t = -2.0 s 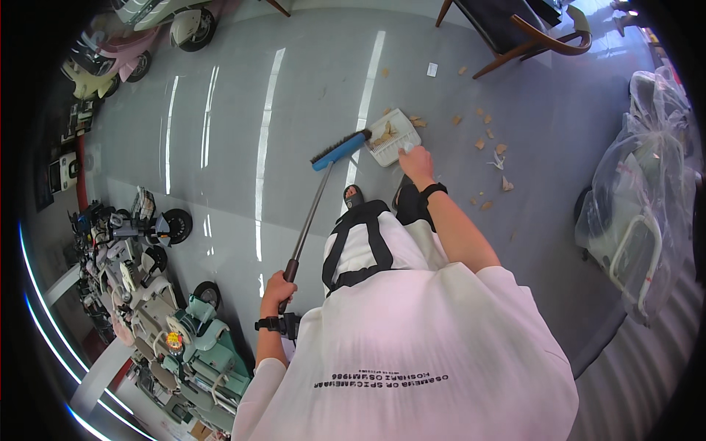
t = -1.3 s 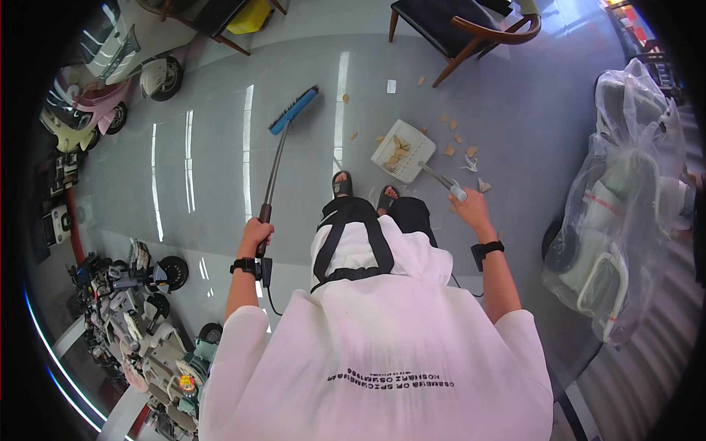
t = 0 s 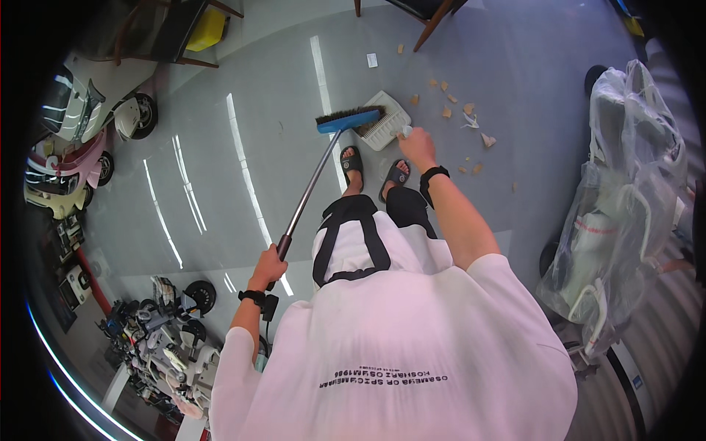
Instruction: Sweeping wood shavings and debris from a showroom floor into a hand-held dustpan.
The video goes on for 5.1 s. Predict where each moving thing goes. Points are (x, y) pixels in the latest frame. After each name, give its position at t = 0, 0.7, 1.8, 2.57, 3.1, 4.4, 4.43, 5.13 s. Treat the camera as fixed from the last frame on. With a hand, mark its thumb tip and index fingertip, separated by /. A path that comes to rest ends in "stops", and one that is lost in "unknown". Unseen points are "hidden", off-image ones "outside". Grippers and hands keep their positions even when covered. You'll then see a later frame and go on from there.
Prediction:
blue broom with metal handle: (349, 121) (277, 117) (297, 38) outside (333, 12) outside outside (325, 15)
white long-handled dustpan: (385, 122) (361, 90) (356, 58) (362, 45) (373, 42) (361, 43) (360, 42) (362, 48)
small white paper card: (372, 61) (372, 61) (372, 61) (372, 61) hidden (371, 82) stops
left hand: (282, 262)/(277, 254) (246, 248)/(243, 243) (243, 175)/(243, 175) (273, 59)/(271, 62) (249, 123)/(249, 115) (273, 55)/(270, 52) (273, 57)/(271, 52) (228, 114)/(233, 104)
right hand: (400, 135)/(408, 138) (409, 104)/(418, 105) (392, 73)/(403, 78) (392, 76)/(402, 85) (384, 70)/(393, 77) (397, 78)/(408, 85) (398, 77)/(410, 84) (408, 70)/(418, 75)

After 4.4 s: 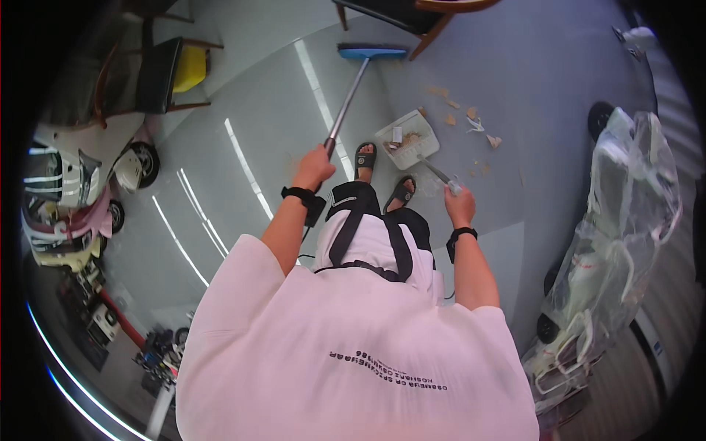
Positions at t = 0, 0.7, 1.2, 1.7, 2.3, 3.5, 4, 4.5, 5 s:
blue broom with metal handle: (372, 52) (377, 119) (410, 154) (437, 124) (452, 122) (466, 177) (455, 184) (444, 204) (445, 227)
white long-handled dustpan: (407, 139) (410, 143) (421, 153) (440, 175) (436, 175) (415, 234) (409, 264) (421, 243) (427, 231)
small white paper card: (397, 133) (400, 134) (396, 139) (406, 148) (410, 159) hidden hidden hidden hidden
left hand: (326, 165)/(320, 155) (301, 237)/(300, 223) (316, 263)/(311, 252) (337, 199)/(330, 192) (327, 179)/(329, 161) (352, 181)/(345, 171) (336, 189)/(335, 175) (319, 203)/(328, 189) (316, 203)/(319, 195)
right hand: (446, 187)/(454, 189) (454, 177)/(461, 178) (439, 183)/(448, 189) (454, 224)/(454, 228) (443, 216)/(445, 223) (407, 295)/(406, 296) (410, 296)/(411, 299) (430, 277)/(432, 279) (430, 267)/(430, 270)

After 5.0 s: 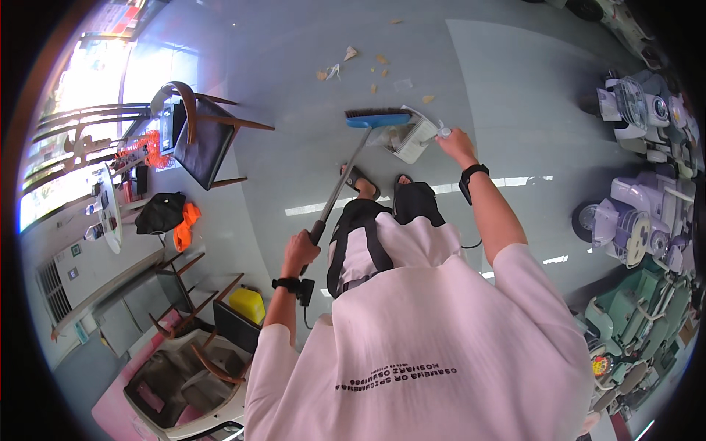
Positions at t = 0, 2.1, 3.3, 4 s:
blue broom with metal handle: (377, 119) (336, 108) (322, 132) outside
left hand: (313, 247)/(309, 242) (373, 121)/(371, 109) (185, 297)/(177, 322) unknown
right hand: (437, 138)/(448, 138) (401, 155)/(399, 147) (427, 148)/(429, 149) (444, 23)/(444, 22)

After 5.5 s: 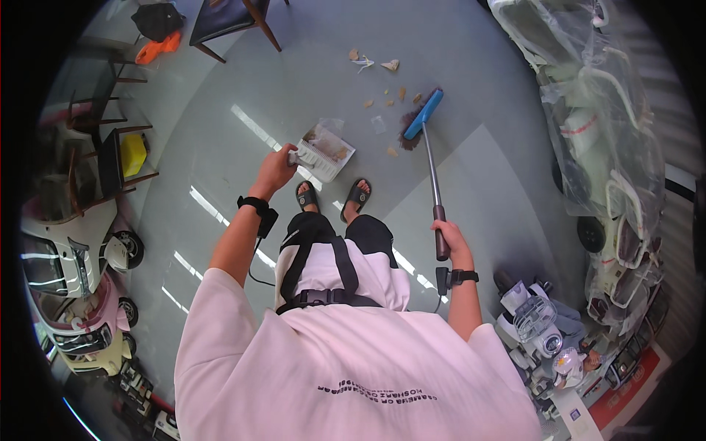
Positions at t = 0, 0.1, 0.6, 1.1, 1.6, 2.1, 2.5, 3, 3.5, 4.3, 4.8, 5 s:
blue broom with metal handle: (422, 115) (422, 114) (401, 134) (356, 124) (358, 152) (353, 168) (313, 133) (308, 84) (399, 69) (282, 118) (315, 52) (339, 34)
white long-handled dustpan: (323, 153) (316, 150) (307, 146) (301, 144) (301, 140) (297, 139) (298, 137) (301, 140) (305, 141) (300, 141) (287, 137) (282, 130)
left hand: (294, 164)/(295, 148) (289, 164)/(289, 149) (273, 168)/(273, 158) (278, 162)/(278, 153) (280, 161)/(282, 152) (282, 160)/(284, 151) (281, 160)/(283, 151) (276, 161)/(277, 153) (278, 166)/(281, 158) (278, 166)/(282, 157) (261, 153)/(263, 144) (260, 154)/(263, 145)
right hand: (433, 227)/(436, 226) (430, 237)/(437, 236) (401, 258)/(417, 255) (407, 217)/(401, 223) (385, 250)/(376, 258) (352, 241)/(357, 249) (337, 198)/(342, 204) (399, 167)/(396, 175) (407, 118)/(409, 123) (376, 194)/(386, 198) (371, 96)/(378, 106) (358, 71)/(365, 77)

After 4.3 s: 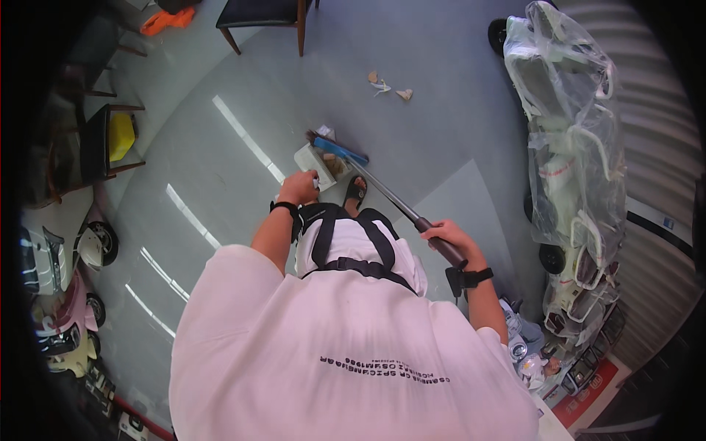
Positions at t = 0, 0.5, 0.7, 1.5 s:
blue broom with metal handle: (338, 150) (382, 94) (397, 77) (311, 135)
white long-handled dustpan: (321, 163) (304, 157) (299, 146) (296, 144)
left hand: (313, 191)/(315, 181) (294, 174)/(296, 164) (294, 175)/(296, 166) (298, 164)/(297, 158)
right hand: (423, 236)/(426, 238) (430, 154)/(430, 161) (409, 119)/(411, 124) (374, 221)/(381, 221)

